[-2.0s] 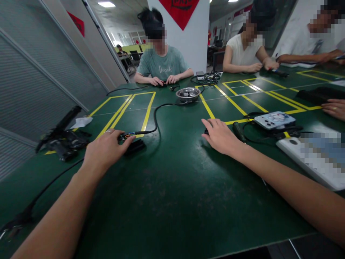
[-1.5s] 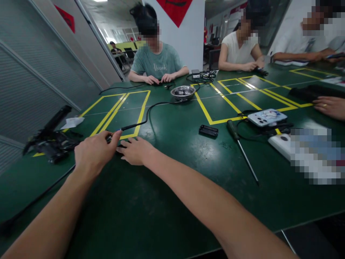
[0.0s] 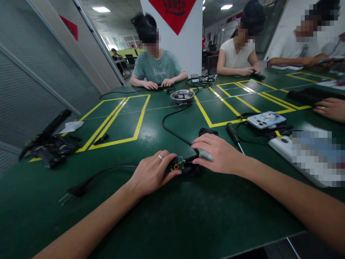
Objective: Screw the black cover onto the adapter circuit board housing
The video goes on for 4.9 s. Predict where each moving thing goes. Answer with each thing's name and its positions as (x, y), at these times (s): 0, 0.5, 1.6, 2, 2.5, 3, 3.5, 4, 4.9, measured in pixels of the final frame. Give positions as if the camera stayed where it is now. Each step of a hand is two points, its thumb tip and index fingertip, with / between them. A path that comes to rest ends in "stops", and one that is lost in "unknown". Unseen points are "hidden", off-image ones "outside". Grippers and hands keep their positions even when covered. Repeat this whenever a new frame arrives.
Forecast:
black adapter bottom housing: (189, 170) (185, 171) (181, 172) stops
black adapter cover: (208, 132) (208, 132) (208, 132) (208, 132) (208, 132) (207, 135) (208, 135) (206, 131) (195, 150)
left hand: (179, 170)/(176, 157) (181, 178)/(185, 158) (169, 173)/(174, 163) (166, 167)/(167, 170) (165, 169)/(166, 168) stops
right hand: (194, 164)/(191, 152) (196, 162)/(194, 158) (199, 164)/(198, 164) (197, 164)/(197, 165) (197, 155)/(197, 152) (208, 141)/(206, 131) (213, 138)/(213, 139) (213, 127)/(211, 131) (196, 156)/(192, 147)

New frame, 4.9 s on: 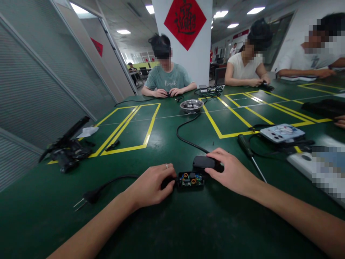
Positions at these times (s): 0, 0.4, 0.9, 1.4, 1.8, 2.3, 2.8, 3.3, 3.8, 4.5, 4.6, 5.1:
black adapter bottom housing: (191, 186) (189, 184) (187, 187) (193, 185) (194, 183) (197, 183) (198, 182) (197, 181) (199, 182) (197, 176) stops
black adapter cover: (207, 164) (190, 174) (188, 178) (193, 177) (196, 176) (200, 174) (199, 173) (198, 172) (200, 173) (198, 168) stops
green-handled screwdriver: (253, 158) (253, 158) (253, 158) (253, 158) (252, 159) (257, 157) (253, 141) (262, 134) (261, 136) (257, 140) stops
small black screw: hidden hidden hidden hidden (214, 143) (214, 143) (214, 143) (214, 143) (214, 145) (200, 161) (200, 161) (200, 165)
left hand: (173, 182)/(175, 182) (172, 183)/(174, 182) (181, 192)/(186, 171) (186, 191)/(194, 170) (196, 191)/(202, 167) (190, 189)/(199, 177) (189, 188)/(200, 178) (187, 188)/(199, 179) (188, 188)/(203, 180) (190, 181)/(202, 172) stops
right hand: (207, 169)/(203, 159) (196, 185)/(189, 167) (196, 188)/(190, 170) (202, 185)/(197, 166) (241, 142)/(252, 144) (245, 143)/(250, 146) (249, 127)/(252, 128) (247, 134)/(255, 127) (245, 136)/(252, 129) (251, 138)/(253, 133) stops

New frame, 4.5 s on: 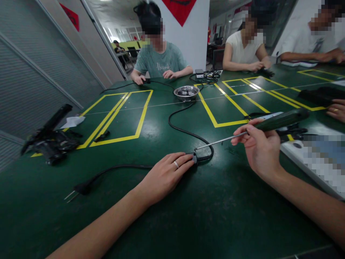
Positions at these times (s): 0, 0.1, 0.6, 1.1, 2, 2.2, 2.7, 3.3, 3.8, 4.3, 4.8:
green-handled screwdriver: (253, 129) (254, 129) (254, 130) (252, 130) (254, 130) (253, 130) (251, 130) (256, 128) (254, 130) (248, 129) (245, 125)
right hand: (247, 127)/(250, 122) (248, 127)/(250, 122) (247, 128)/(250, 122) (246, 128)/(250, 124) (247, 128)/(250, 124) (245, 128)/(248, 125) (245, 128)/(245, 126) (252, 124)/(255, 122) (248, 126)/(252, 123) (242, 124)/(239, 126) (245, 124)/(244, 120)

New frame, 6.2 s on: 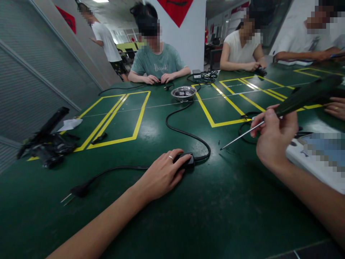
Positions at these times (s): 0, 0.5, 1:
small black screw: (219, 142) (220, 144) (205, 145)
left hand: (183, 170)/(190, 156) (172, 171)/(178, 159) (177, 168)/(182, 155)
right hand: (268, 109)/(269, 109) (257, 117)/(259, 113) (262, 113)/(263, 110)

